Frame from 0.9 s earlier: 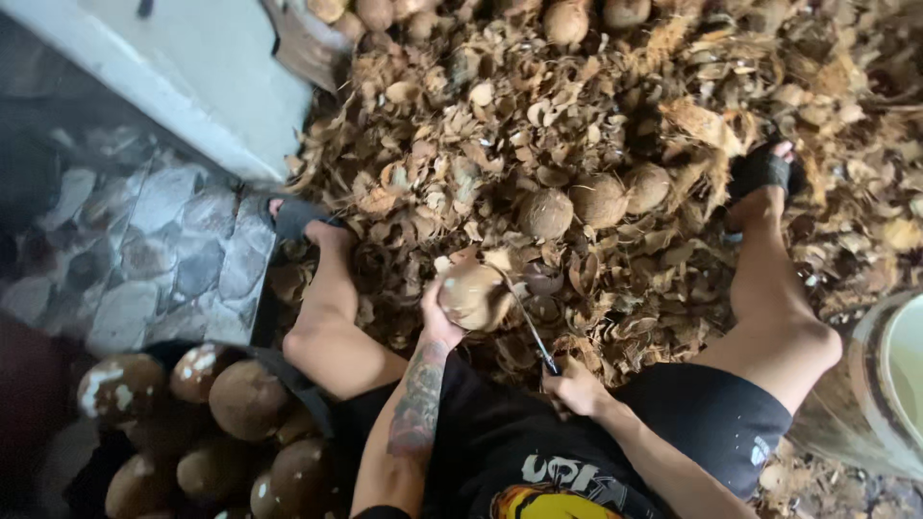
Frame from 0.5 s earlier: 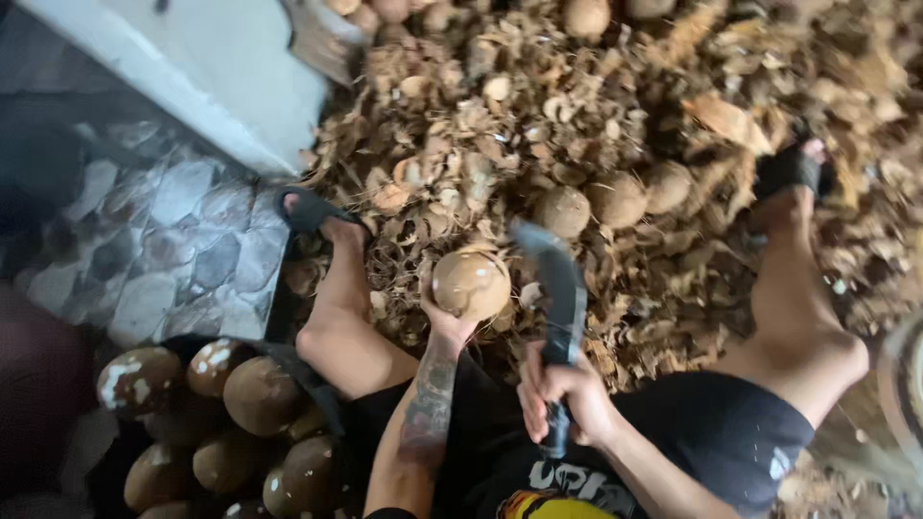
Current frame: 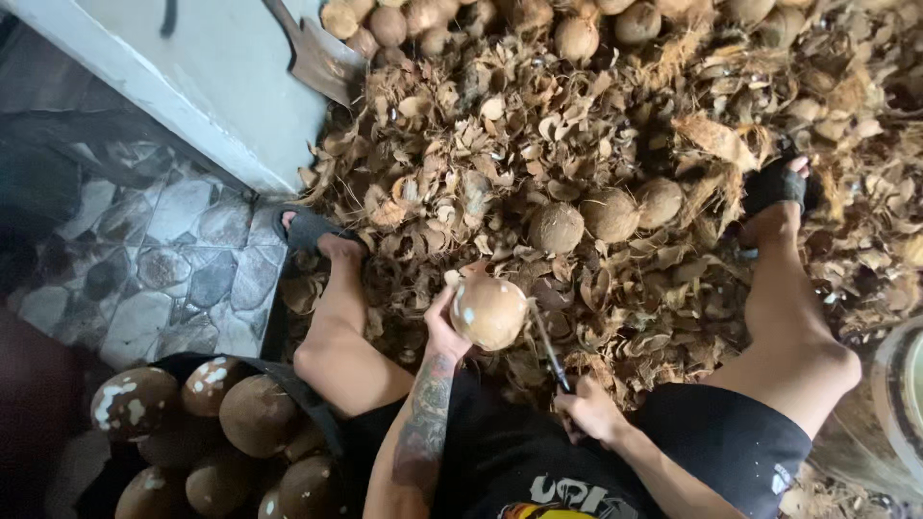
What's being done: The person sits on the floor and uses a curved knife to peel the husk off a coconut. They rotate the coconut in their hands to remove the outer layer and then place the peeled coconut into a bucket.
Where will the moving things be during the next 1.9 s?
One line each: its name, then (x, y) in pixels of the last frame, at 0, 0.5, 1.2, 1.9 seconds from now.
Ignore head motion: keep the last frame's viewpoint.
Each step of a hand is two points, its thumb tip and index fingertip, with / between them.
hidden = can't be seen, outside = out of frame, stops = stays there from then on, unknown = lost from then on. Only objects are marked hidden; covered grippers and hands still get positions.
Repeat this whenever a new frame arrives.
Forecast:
partly shelled coconut: (487, 311) (474, 307) (468, 299) (477, 303)
curved knife with black handle: (549, 350) (738, 376) (664, 491) (619, 467)
left hand: (453, 287)/(476, 279) (441, 290)/(468, 285) (434, 292)/(463, 281) (445, 291)/(472, 289)
right hand: (556, 402)/(567, 408) (601, 410)/(604, 427) (564, 407)/(568, 427) (566, 399)/(563, 400)

